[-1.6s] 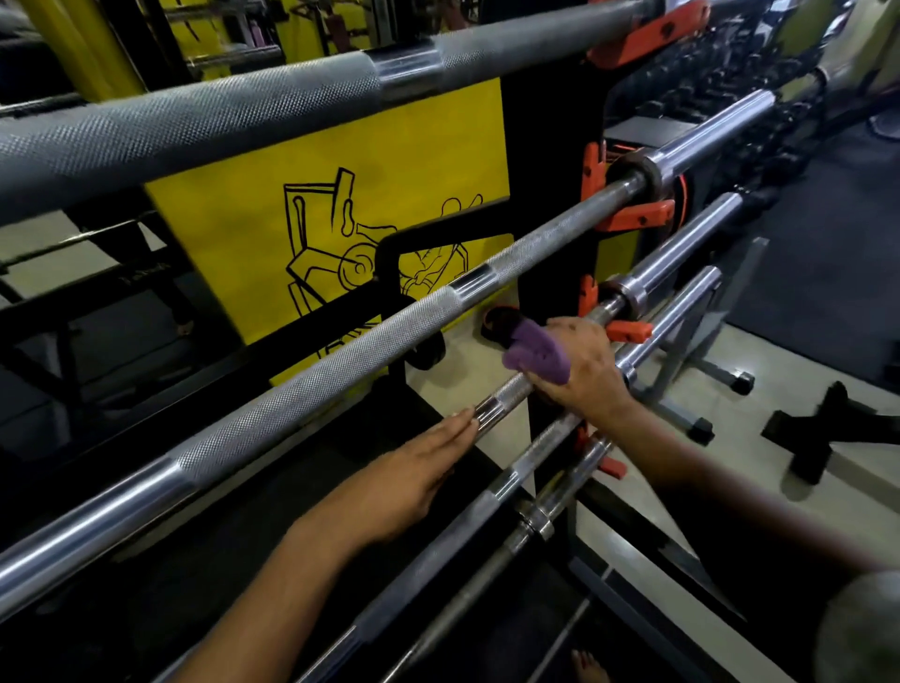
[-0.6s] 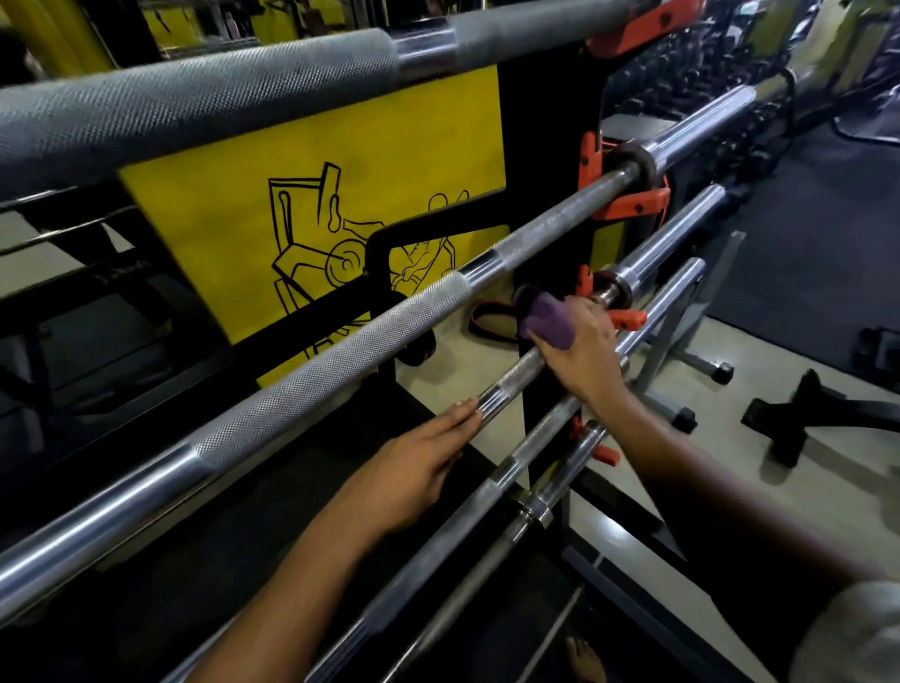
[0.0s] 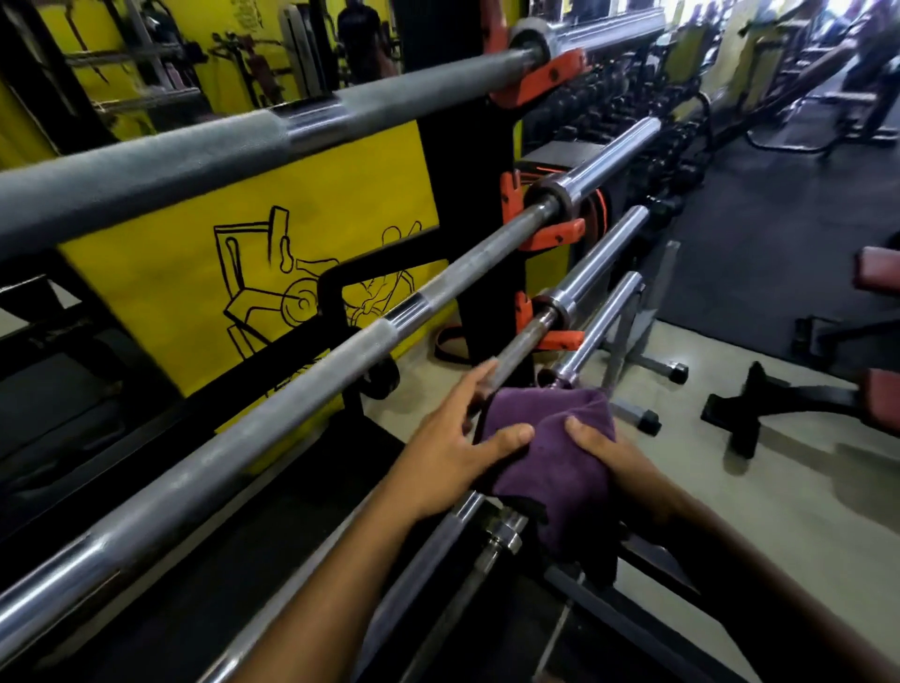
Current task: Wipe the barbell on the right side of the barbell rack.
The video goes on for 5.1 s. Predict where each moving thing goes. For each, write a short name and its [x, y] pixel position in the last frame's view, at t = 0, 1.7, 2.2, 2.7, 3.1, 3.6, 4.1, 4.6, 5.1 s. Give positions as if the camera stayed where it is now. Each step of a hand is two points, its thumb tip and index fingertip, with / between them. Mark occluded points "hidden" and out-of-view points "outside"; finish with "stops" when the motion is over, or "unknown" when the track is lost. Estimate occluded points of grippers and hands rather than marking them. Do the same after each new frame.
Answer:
purple cleaning cloth: [551, 462] hidden [475, 429] [522, 474] [485, 399] [468, 395] [519, 434] [455, 515] [468, 526]
left hand: [532, 433]/[517, 378] [368, 528]/[422, 462] [369, 521]/[417, 462] [388, 504]/[383, 462] [389, 491]/[354, 478] [381, 494]/[345, 476] [387, 505]/[322, 492] stops

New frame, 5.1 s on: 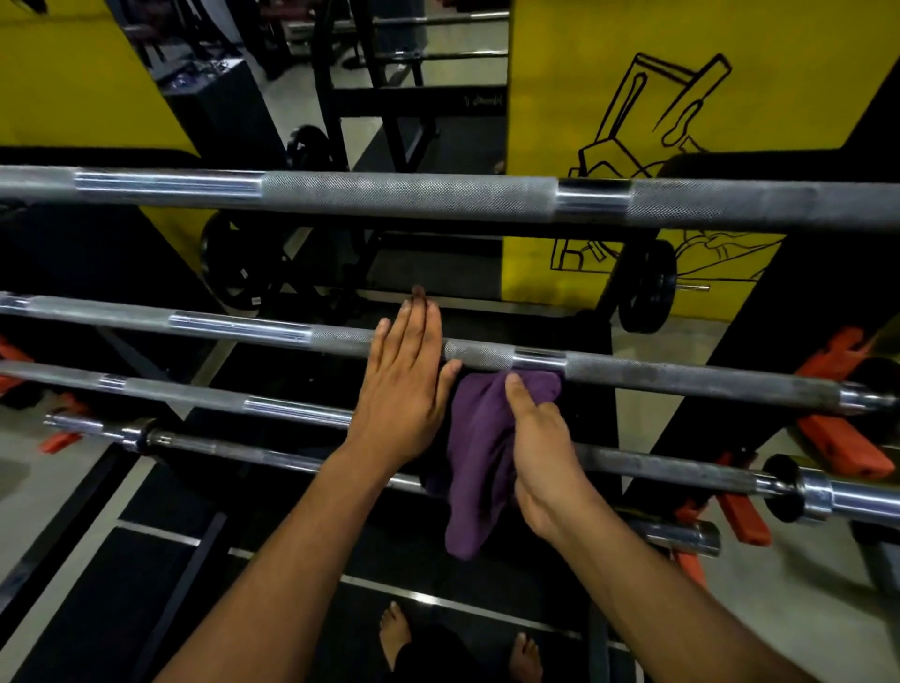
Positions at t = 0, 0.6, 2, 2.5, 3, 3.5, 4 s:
purple cleaning cloth: [485, 444] [496, 343] [499, 346] [387, 318] [300, 334] [305, 332] [287, 328]
left hand: [451, 358]/[427, 305] [251, 306]/[243, 298] [244, 305]/[229, 281] [235, 311]/[242, 292] [148, 315]/[155, 285] [143, 319]/[156, 298] [134, 310]/[164, 303]
right hand: [504, 376]/[490, 388] [423, 386]/[397, 313] [421, 373]/[434, 308] [324, 309]/[364, 302] [211, 328]/[256, 307] [231, 344]/[258, 295] [231, 335]/[256, 298]

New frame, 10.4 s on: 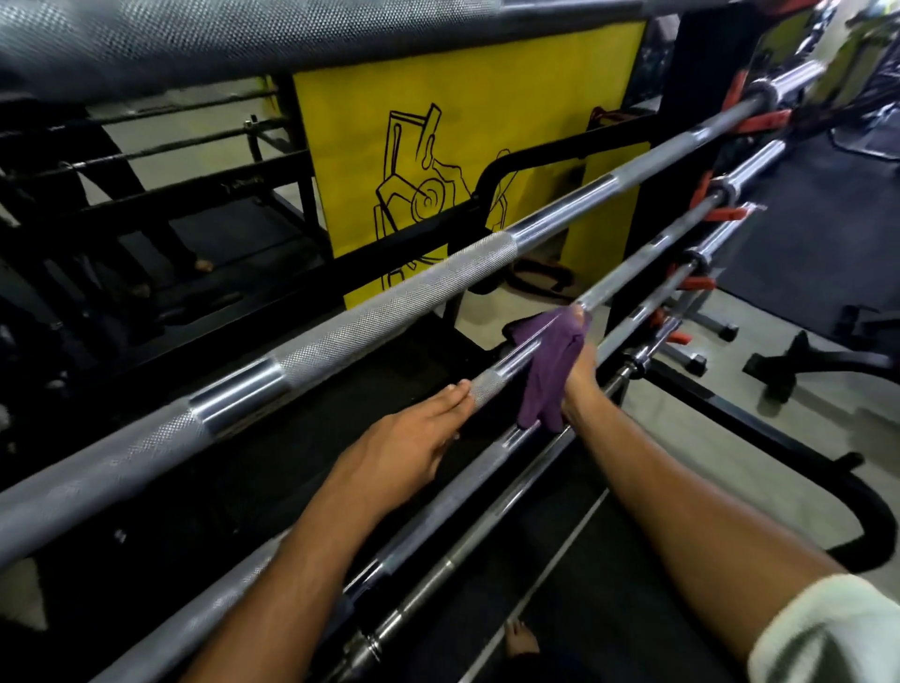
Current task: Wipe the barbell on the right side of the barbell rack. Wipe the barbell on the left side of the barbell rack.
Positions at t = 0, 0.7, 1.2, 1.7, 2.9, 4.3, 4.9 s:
purple cleaning cloth: [548, 359] [567, 418] [603, 530] outside hidden hidden hidden
left hand: [450, 432]/[478, 389] [559, 436]/[522, 405] [597, 522]/[588, 499] outside unknown
right hand: [625, 348]/[576, 343] [567, 391]/[590, 358] [611, 537]/[585, 523] outside unknown

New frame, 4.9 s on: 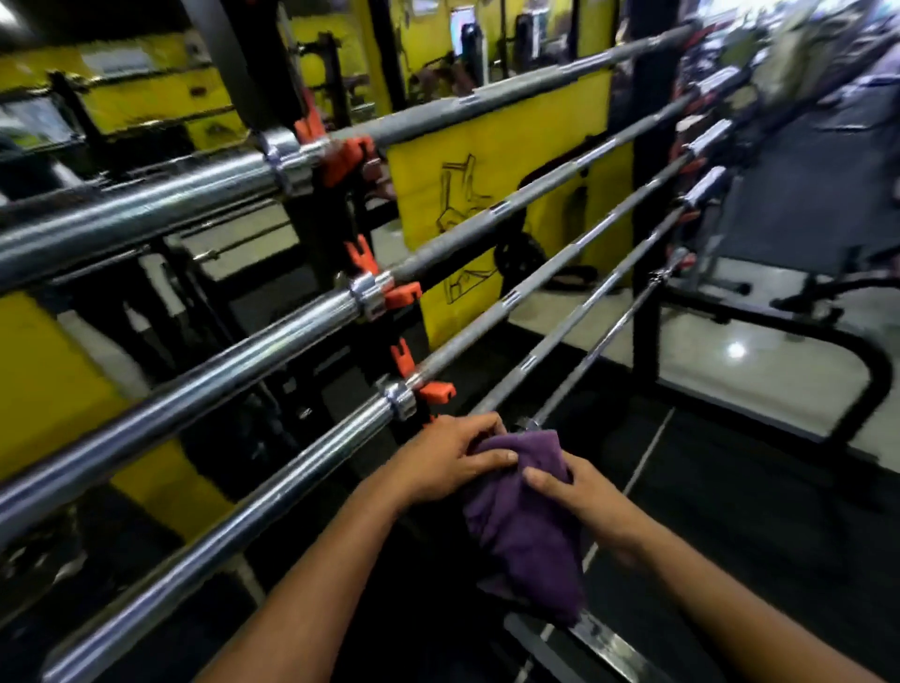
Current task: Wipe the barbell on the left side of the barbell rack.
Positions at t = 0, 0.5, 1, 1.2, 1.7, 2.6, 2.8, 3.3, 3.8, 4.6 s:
purple cleaning cloth: [525, 518] [550, 395] [598, 308] [578, 276] [554, 260] [554, 257] [537, 274] [553, 302] [551, 278] [543, 292]
left hand: [519, 453]/[500, 449] [536, 319]/[529, 323] [488, 329]/[511, 299] [487, 328]/[511, 299] [492, 327]/[510, 302] [495, 324]/[510, 300] [497, 323]/[511, 299] [493, 329]/[510, 296] [476, 339]/[507, 300] [480, 335]/[507, 297]
right hand: [522, 471]/[514, 456] [575, 351]/[555, 357] [615, 270]/[596, 281] [577, 258]/[578, 264] [529, 271]/[532, 267] [521, 264]/[527, 271] [512, 286]/[513, 284] [576, 272]/[562, 275] [574, 253]/[553, 251] [560, 259]/[542, 263]

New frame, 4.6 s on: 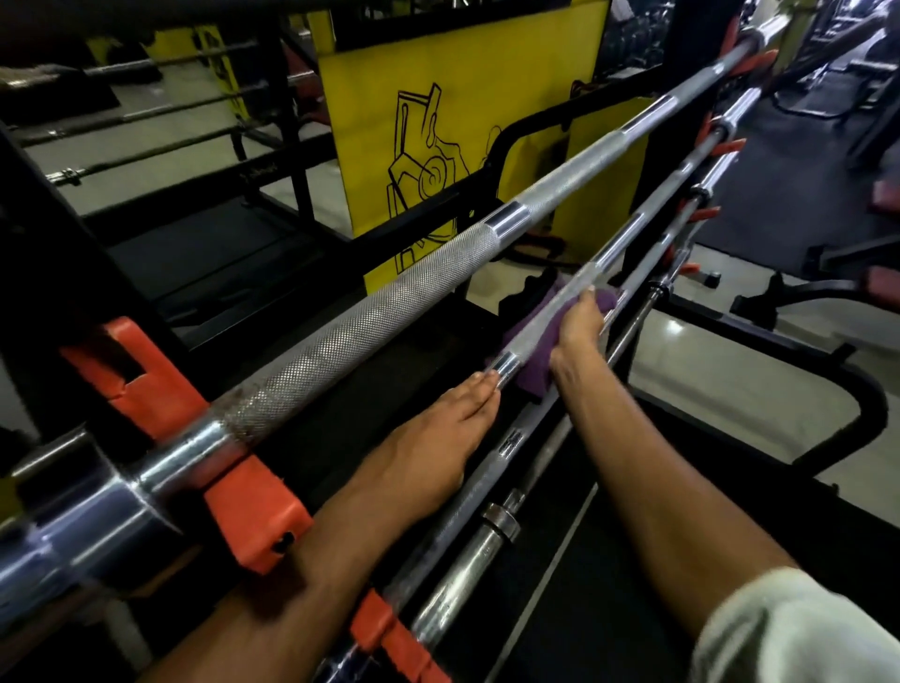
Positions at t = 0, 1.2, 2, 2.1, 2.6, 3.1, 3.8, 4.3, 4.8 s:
purple cleaning cloth: [548, 335] [520, 366] [496, 463] [497, 454] [471, 440] [487, 417] [429, 505] [474, 421] [402, 492]
left hand: [451, 433]/[505, 375] [394, 490]/[453, 425] [402, 486]/[453, 431] [400, 485]/[453, 432] [397, 486]/[455, 429] [314, 626]/[341, 553] [293, 660]/[294, 559] [286, 671]/[295, 556] outside/[288, 572]
right hand: [582, 287]/[553, 289] [452, 379]/[466, 367] [538, 414]/[518, 403] [546, 384]/[510, 384] [512, 375]/[473, 387] [444, 425]/[445, 373] [326, 579]/[328, 512] [417, 425]/[428, 393] [368, 496]/[381, 435]

